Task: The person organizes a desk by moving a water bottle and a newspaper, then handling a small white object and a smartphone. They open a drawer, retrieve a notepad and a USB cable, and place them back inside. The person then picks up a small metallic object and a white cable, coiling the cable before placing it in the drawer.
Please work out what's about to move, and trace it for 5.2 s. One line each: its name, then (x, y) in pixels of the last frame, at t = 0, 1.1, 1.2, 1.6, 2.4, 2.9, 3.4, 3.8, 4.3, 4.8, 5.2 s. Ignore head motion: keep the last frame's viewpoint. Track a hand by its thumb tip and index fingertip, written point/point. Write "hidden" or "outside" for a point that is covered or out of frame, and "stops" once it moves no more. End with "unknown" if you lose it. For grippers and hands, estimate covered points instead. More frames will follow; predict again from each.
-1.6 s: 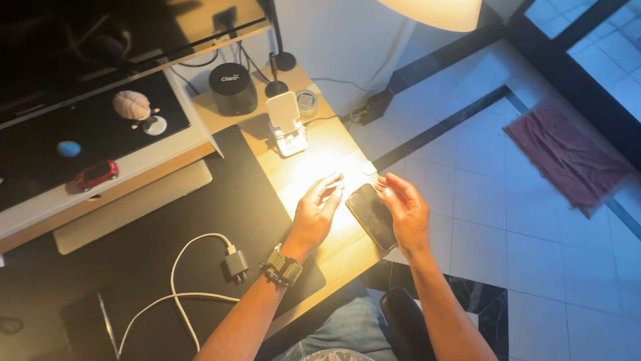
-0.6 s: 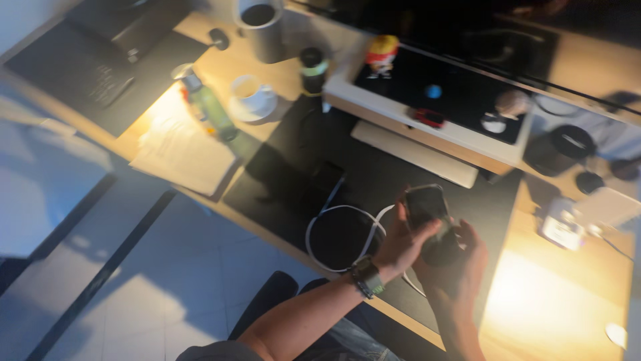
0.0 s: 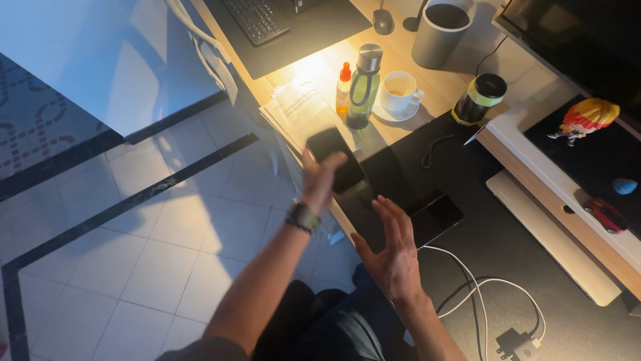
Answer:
smartphone with gray-edged case: (335, 160) (318, 131) stops
wooden drawer: (564, 214) (564, 214) (564, 214) (590, 231) (563, 246) (553, 247) (565, 252) stops
hole-punched sheet of notepaper: hidden hidden hidden hidden (615, 262) (615, 262) (615, 262) (621, 255) (616, 266) (617, 320) (616, 356)
red toy car: (605, 215) (605, 215) (605, 215) (605, 215) (605, 215) (605, 215) (605, 215) outside outside outside outside
left hand: (342, 155)/(316, 137) (529, 208)/(523, 201) (557, 203)/(545, 201) (570, 184)/(552, 189) (517, 210)/(507, 212) (498, 221)/(490, 224) (507, 242)/(497, 248) (575, 214)/(564, 197) (546, 227)/(551, 231) (542, 280)/(538, 285) (542, 307)/(540, 310)
right hand: (354, 238)/(377, 202) (576, 267)/(578, 255) (626, 304)/(623, 293) outside (639, 345)/(610, 331) (616, 357)/(595, 345) outside outside outside outside outside

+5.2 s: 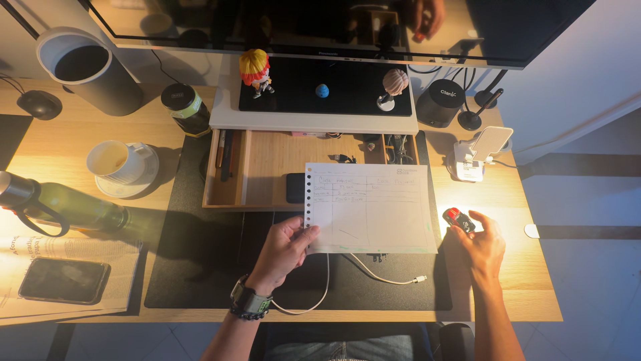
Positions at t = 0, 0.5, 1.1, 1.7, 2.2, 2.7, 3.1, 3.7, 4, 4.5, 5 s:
hole-punched sheet of notepaper: (369, 209) (373, 213) (375, 215) (373, 211) (376, 208) (369, 206) (366, 195) (371, 202) stops
left hand: (317, 229)/(322, 228) (323, 232)/(329, 231) (323, 232)/(329, 231) (319, 223)/(322, 230) (329, 224)/(334, 227) (316, 218)/(322, 220) stops
right hand: (454, 228)/(471, 213) (420, 225)/(423, 213) (419, 227)/(422, 217) (419, 226)/(420, 216) (407, 223)/(411, 211) (407, 220)/(419, 201) (402, 223)/(405, 219) (381, 229)/(382, 246) (380, 228)/(378, 238) (381, 228)/(380, 229) (381, 228)/(385, 219)

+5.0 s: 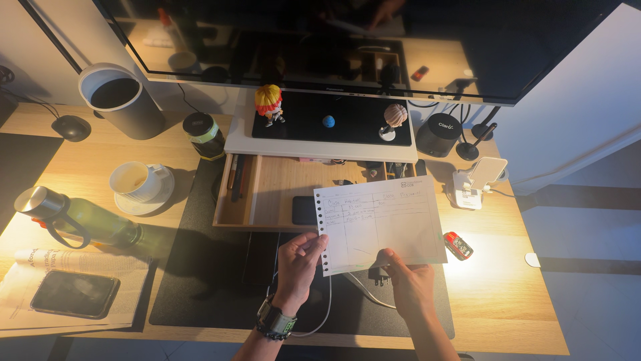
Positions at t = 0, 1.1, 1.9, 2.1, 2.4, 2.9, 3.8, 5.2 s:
hole-punched sheet of notepaper: (380, 225) (390, 233) (331, 256) (330, 256) (329, 256) (329, 257) (375, 230) (353, 254)
left hand: (325, 238)/(330, 238) (323, 239)/(320, 214) (305, 247)/(321, 240) (302, 244)/(320, 239) (301, 243)/(321, 240) (300, 247)/(318, 241) (333, 244)/(311, 211) (332, 240)/(334, 234)
right hand: (390, 251)/(393, 243) (394, 256)/(395, 236) (334, 300)/(326, 281) (334, 298)/(326, 282) (334, 297)/(325, 281) (340, 298)/(329, 281) (410, 247)/(415, 239) (375, 282)/(395, 231)

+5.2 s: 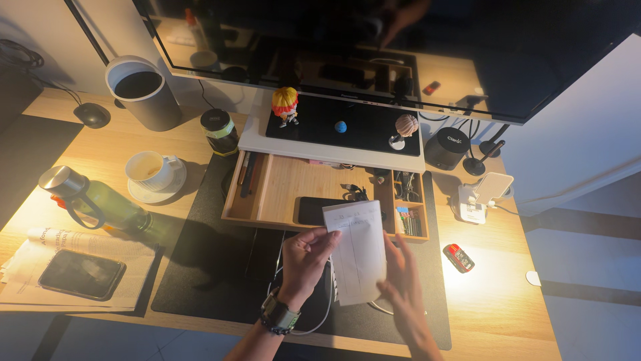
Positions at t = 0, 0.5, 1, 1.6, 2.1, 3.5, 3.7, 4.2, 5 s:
hole-punched sheet of notepaper: (357, 252) (365, 268) (367, 270) (367, 272) (365, 279) (347, 267) (348, 268) (348, 265) (355, 295)
left hand: (338, 236)/(339, 231) (346, 241)/(336, 209) (346, 241)/(346, 224) (345, 241)/(346, 226) (345, 244)/(347, 231) (330, 236)/(332, 228) unknown
right hand: (377, 280)/(400, 234) (373, 268)/(387, 237) (374, 272)/(390, 240) (373, 272)/(390, 243) (378, 261)/(390, 231) (376, 235)/(384, 209) (377, 234)/(384, 208) (368, 244)/(380, 207) (356, 270)/(365, 225)

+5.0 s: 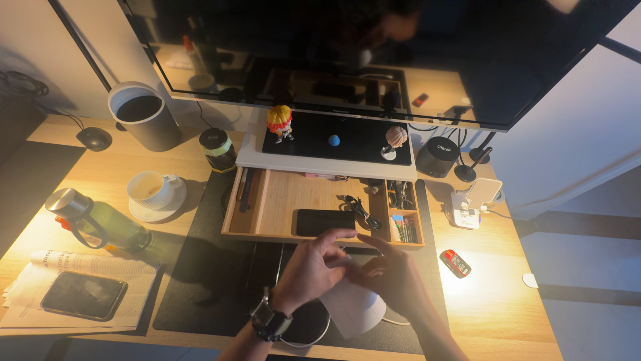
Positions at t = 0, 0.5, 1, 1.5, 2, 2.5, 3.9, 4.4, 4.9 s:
hole-punched sheet of notepaper: (353, 304) (320, 296) (309, 309) (371, 247) (348, 171) (314, 194) (298, 206) stops
flat black phone-like device: (325, 223) (325, 223) (325, 223) (325, 223) (328, 224) (269, 200) (285, 220) (284, 211) (289, 220)
left hand: (353, 269)/(353, 231) (300, 273)/(290, 242) (315, 308)/(315, 272) (287, 230)/(284, 212) (312, 232)/(307, 212) (253, 204)/(252, 193) (242, 263)/(237, 256) (300, 227)/(301, 217) (344, 219)/(351, 203)
right hand: (352, 278)/(359, 234) (372, 299)/(368, 275) (337, 308)/(332, 304) (416, 256)/(409, 245) (387, 182)/(384, 174) (339, 184)/(336, 178) (306, 221)/(308, 208) (344, 220)/(345, 205) (363, 220)/(366, 212)

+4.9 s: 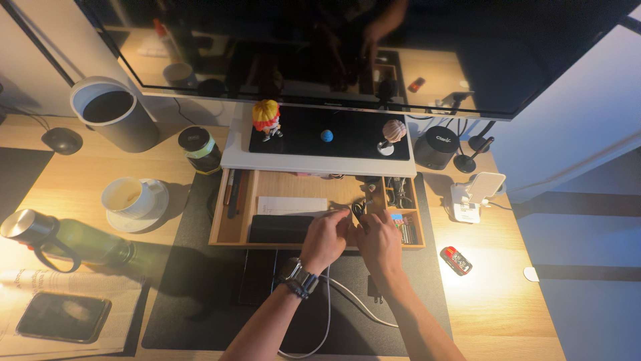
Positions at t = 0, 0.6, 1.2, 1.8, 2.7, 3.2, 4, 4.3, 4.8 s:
wooden drawer: (317, 211) (317, 211) (319, 218) (319, 226) stops
bundled black cable: (359, 211) (366, 235) stops
small metallic object: (371, 188) (363, 191) (325, 245) stops
small character charm: hidden hidden hidden hidden hidden (321, 222) (216, 223) (243, 216) (284, 200)
flat dark character charm: hidden hidden hidden (345, 187) (340, 188) (317, 234) (273, 224) stops
left hand: (340, 227)/(347, 211) (364, 192)/(363, 187) (318, 249)/(305, 240) (295, 271)/(286, 267) (300, 228)/(301, 218) (328, 240)/(326, 215) (222, 235)/(218, 226) (234, 227)/(231, 214) (275, 199)/(272, 188)
right hand: (360, 227)/(363, 219) (396, 252)/(397, 245) (386, 258)/(389, 244) (394, 279)/(388, 266) (341, 200)/(333, 187) (329, 234)/(332, 221) (290, 222)/(290, 215) (291, 224)/(292, 218) (293, 203)/(292, 195)

